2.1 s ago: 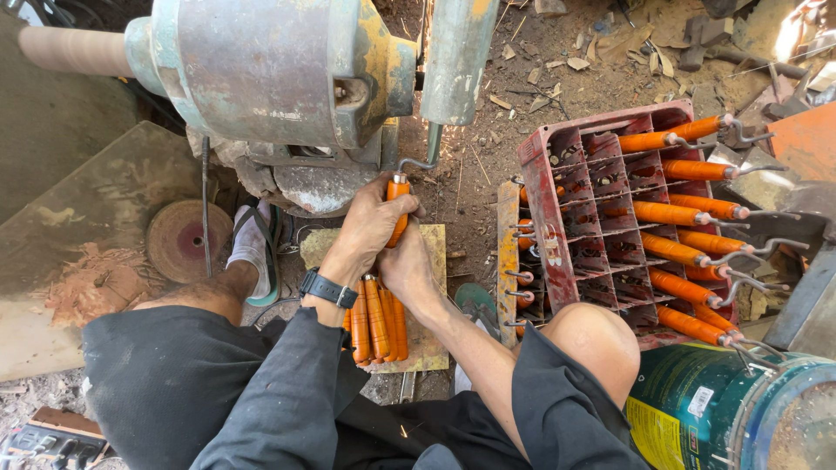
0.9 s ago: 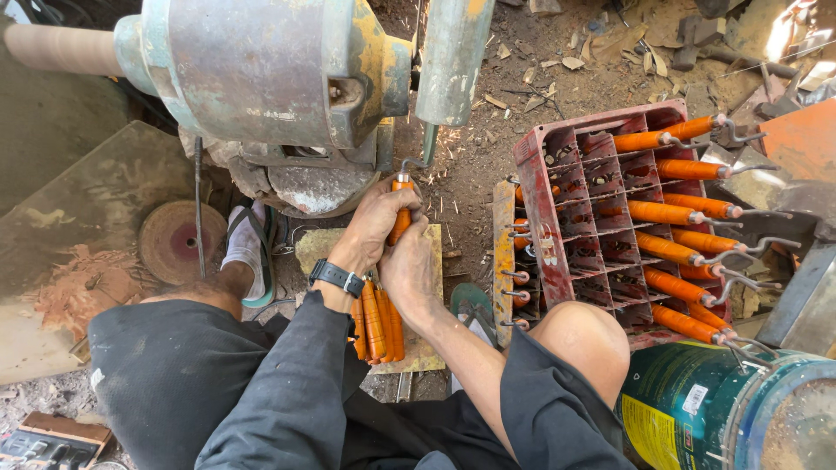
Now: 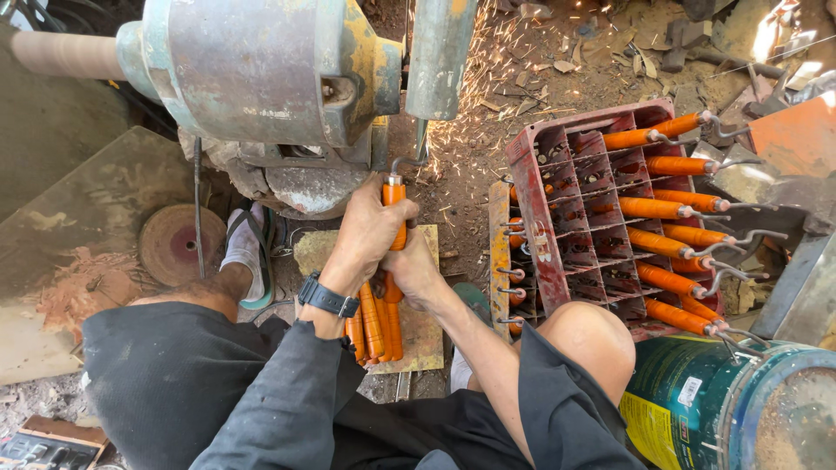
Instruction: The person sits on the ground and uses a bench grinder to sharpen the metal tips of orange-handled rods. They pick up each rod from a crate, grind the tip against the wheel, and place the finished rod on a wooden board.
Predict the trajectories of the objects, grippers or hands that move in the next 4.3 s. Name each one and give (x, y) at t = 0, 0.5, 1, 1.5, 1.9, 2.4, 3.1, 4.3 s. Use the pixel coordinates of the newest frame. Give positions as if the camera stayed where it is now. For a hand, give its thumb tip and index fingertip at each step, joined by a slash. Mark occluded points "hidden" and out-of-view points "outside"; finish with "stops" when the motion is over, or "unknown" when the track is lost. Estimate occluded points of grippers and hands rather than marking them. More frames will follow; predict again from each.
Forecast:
orange-handled hooked rod: (395, 211) (411, 238) (432, 254) (460, 285) (402, 268) (385, 297) (411, 317) (434, 332)
left hand: (413, 208)/(402, 195) (428, 216)/(410, 203) (465, 260)/(433, 228) (477, 308)/(461, 258) (416, 276)/(405, 249) (397, 294)/(383, 270) (410, 299)/(406, 300) (651, 339)/(649, 323)
right hand: (368, 245)/(369, 242) (395, 270)/(399, 269) (428, 315)/(397, 289) (446, 332)/(420, 274) (428, 333)/(439, 306) (419, 322)/(427, 299) (446, 290)/(461, 277) (730, 351)/(751, 329)

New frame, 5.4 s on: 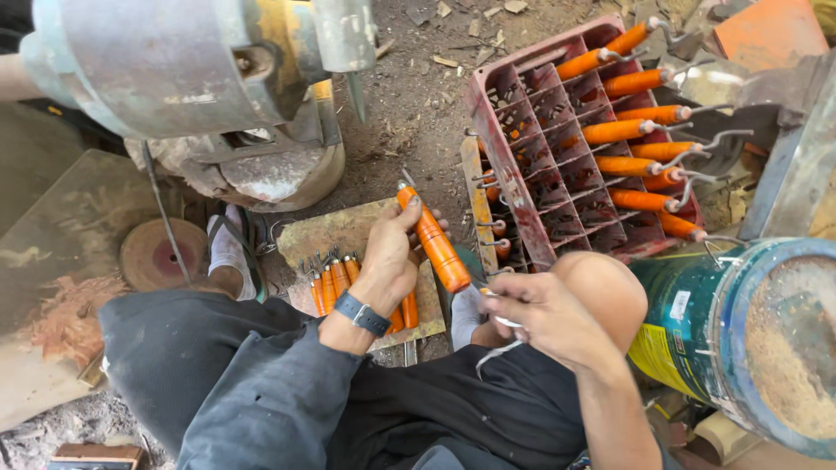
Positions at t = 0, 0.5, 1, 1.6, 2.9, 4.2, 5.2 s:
orange-handled hooked rod: (432, 239) (410, 248) (434, 209) (442, 189) (434, 178) (430, 179) (441, 193)
thin white strip: (499, 346) (489, 45) (409, 101) stops
left hand: (413, 200)/(418, 200) (398, 211)/(404, 216) (443, 191)/(434, 177) (441, 169)/(442, 163) (427, 169)/(436, 152) (428, 174)/(429, 157) (427, 171)/(430, 165)
right hand: (484, 304)/(481, 310) (479, 87)/outside (418, 236)/(416, 219) (429, 201)/(426, 177) (420, 205)/(448, 179) (419, 200)/(448, 180) (429, 196)/(429, 179)

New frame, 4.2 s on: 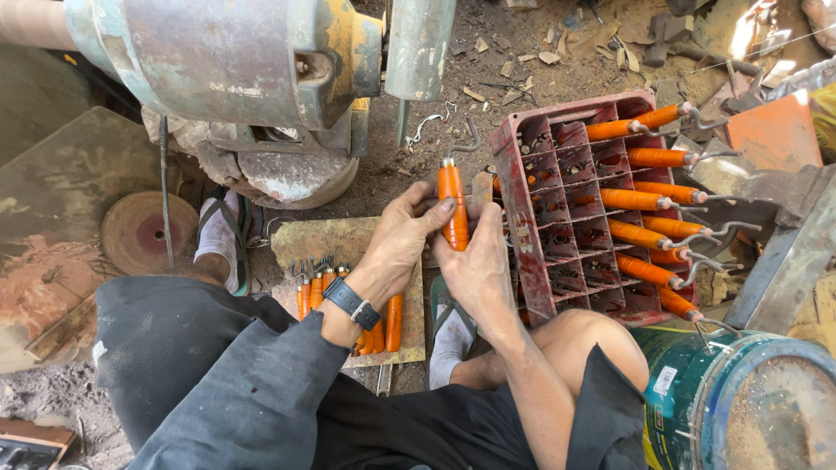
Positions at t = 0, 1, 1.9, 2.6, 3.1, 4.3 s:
orange-handled hooked rod: (453, 209) (462, 224) (457, 205) (455, 199) (455, 199) (453, 192)
left hand: (453, 204)/(451, 185) (452, 200)/(453, 193) (459, 184)/(457, 169) (458, 179)/(455, 165) (458, 180)/(454, 162) (457, 172)/(457, 161)
right hand: (439, 228)/(470, 212) (450, 225)/(450, 207) (438, 212)/(437, 202) (439, 208)/(435, 195) (437, 209)/(433, 193) (440, 198)/(435, 188)

